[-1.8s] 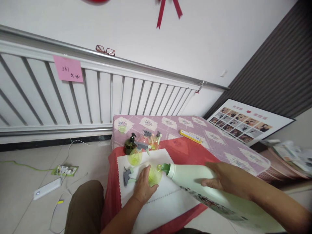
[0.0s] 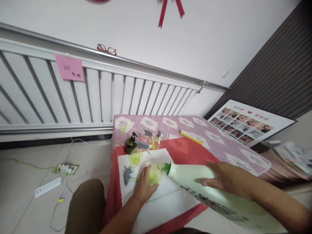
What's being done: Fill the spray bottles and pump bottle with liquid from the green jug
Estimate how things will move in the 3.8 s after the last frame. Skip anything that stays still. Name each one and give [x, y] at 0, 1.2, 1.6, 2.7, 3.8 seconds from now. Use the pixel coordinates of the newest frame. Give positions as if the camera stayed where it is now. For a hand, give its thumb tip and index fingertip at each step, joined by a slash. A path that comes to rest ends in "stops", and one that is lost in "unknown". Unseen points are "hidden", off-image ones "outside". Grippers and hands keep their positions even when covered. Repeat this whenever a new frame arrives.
pale green jug: [222, 195] [222, 195] [222, 195] hidden [179, 164]

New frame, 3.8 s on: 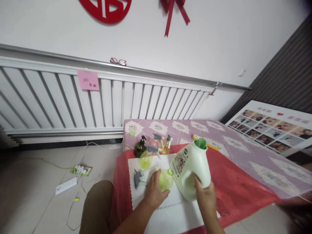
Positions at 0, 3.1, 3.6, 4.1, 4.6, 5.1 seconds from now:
yellow translucent spray bottle: [166, 180] [148, 199] [149, 200] [149, 201] [155, 193] [157, 188]
grey trigger spray head with tube: [137, 178] [137, 178] [139, 178] [177, 166] [255, 201] [216, 179]
left hand: [167, 192]/[159, 170] [149, 213]/[139, 185] unknown
right hand: [194, 175]/[199, 178] [152, 178]/[147, 172] [144, 178]/[140, 173] [176, 170]/[176, 162] [225, 186]/[224, 184] [196, 172]/[198, 166]

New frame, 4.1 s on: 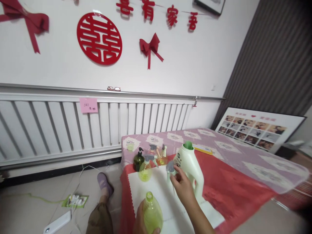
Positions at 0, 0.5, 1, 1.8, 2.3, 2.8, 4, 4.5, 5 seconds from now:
yellow translucent spray bottle: [152, 214] [157, 203] [159, 198] stops
grey trigger spray head with tube: [171, 168] [224, 178] [197, 167] [165, 177] [163, 181] [164, 183] stops
left hand: [154, 225]/[146, 197] [158, 219]/[149, 192] [160, 211]/[152, 187] [161, 212]/[153, 187] stops
right hand: [171, 173]/[171, 166] [205, 173]/[207, 173] [183, 166]/[186, 163] [159, 182]/[159, 174] [158, 187]/[158, 180] [159, 190]/[158, 180] [161, 189]/[157, 178] [162, 189]/[158, 178] [163, 190]/[159, 182]

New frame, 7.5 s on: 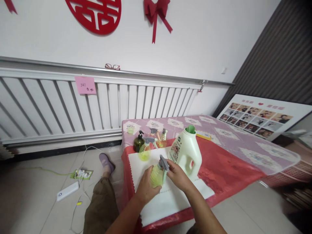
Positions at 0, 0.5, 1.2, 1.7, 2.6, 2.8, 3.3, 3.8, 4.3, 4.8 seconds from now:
grey trigger spray head with tube: [164, 164] [162, 164] [161, 164] [161, 164] [160, 163] [160, 162] [160, 162] [160, 162] [159, 162] [161, 158]
right hand: [163, 170]/[158, 163] [161, 169]/[158, 164] [156, 167]/[163, 167] [156, 167]/[161, 161] unknown

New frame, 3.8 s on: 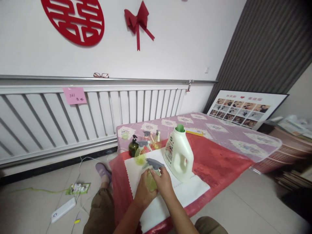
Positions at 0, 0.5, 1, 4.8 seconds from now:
yellow translucent spray bottle: [152, 181] [153, 179] [154, 177] [194, 146]
grey trigger spray head with tube: [154, 164] [154, 164] [156, 159] [197, 135]
right hand: [151, 169]/[154, 167] [151, 182]/[157, 167] [153, 179]/[158, 165] [200, 149]/[205, 146]

